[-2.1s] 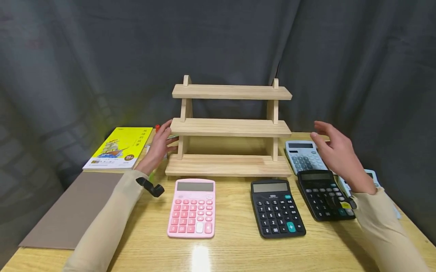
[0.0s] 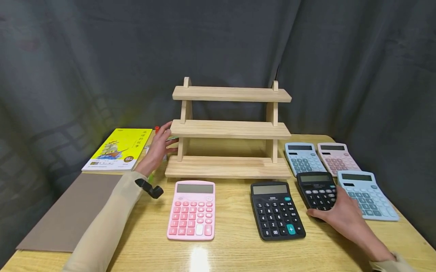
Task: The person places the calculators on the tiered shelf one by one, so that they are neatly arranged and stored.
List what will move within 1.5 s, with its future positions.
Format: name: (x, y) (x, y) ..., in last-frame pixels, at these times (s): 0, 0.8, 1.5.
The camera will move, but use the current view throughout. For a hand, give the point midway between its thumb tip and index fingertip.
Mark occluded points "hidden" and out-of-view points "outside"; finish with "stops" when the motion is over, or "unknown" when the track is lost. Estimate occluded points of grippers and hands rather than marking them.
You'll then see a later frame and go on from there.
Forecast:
black calculator with grey keys: (320, 195) (315, 173) (257, 112)
right hand: (327, 198) (323, 177) (262, 114)

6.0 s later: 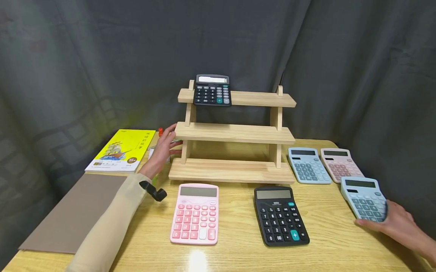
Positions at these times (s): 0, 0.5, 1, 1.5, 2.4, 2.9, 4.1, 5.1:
light blue calculator: (365, 200) (363, 198) (357, 194) (339, 175) (272, 104) (261, 91) stops
right hand: (380, 212) (376, 208) (371, 203) (351, 185) (277, 112) (263, 100) (277, 103) (313, 167)

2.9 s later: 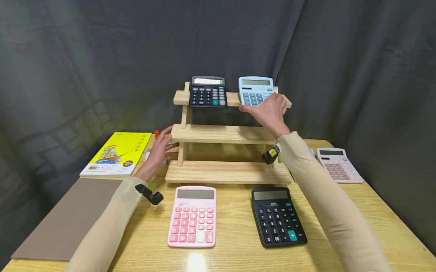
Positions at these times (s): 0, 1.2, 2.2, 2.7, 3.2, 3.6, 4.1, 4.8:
right hand: (258, 101) (272, 104) (310, 167) (309, 172) (310, 174) (310, 173) (309, 175) (313, 169)

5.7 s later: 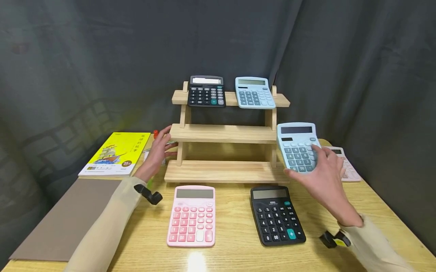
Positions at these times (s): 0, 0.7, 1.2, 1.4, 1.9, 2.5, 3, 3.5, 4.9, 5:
light blue calculator: (300, 149) (231, 135) (212, 128) (208, 127) stops
pale pink calculator: (345, 165) (345, 165) (345, 165) (345, 165) (345, 165) (345, 165) (345, 165) (336, 162) (330, 161) (330, 159)
right hand: (305, 159) (233, 144) (210, 138) (205, 137) (204, 136) (248, 149) (323, 154) (352, 170) (342, 174) (342, 173)

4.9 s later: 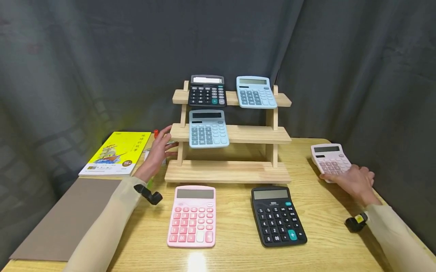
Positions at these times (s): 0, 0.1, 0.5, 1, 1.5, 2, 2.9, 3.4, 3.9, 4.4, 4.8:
pale pink calculator: (332, 162) (332, 160) (330, 150) (298, 150) (269, 135) (257, 127) stops
right hand: (344, 175) (343, 173) (340, 165) (309, 162) (275, 148) (263, 136) (243, 128) (209, 136) (207, 135) (223, 138) (236, 160)

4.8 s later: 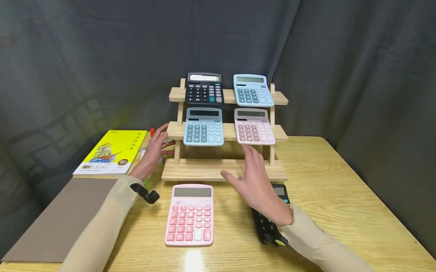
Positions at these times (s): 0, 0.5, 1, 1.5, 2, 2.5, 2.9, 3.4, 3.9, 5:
bright pink calculator: (190, 214) (190, 214) (189, 215) (185, 218) (184, 217) (187, 215) (190, 213) (201, 208) (208, 173) (202, 166)
right hand: (234, 158) (209, 210) (193, 220) (183, 222) (178, 222) (189, 223) (193, 222) (204, 216) (208, 178) (197, 170)

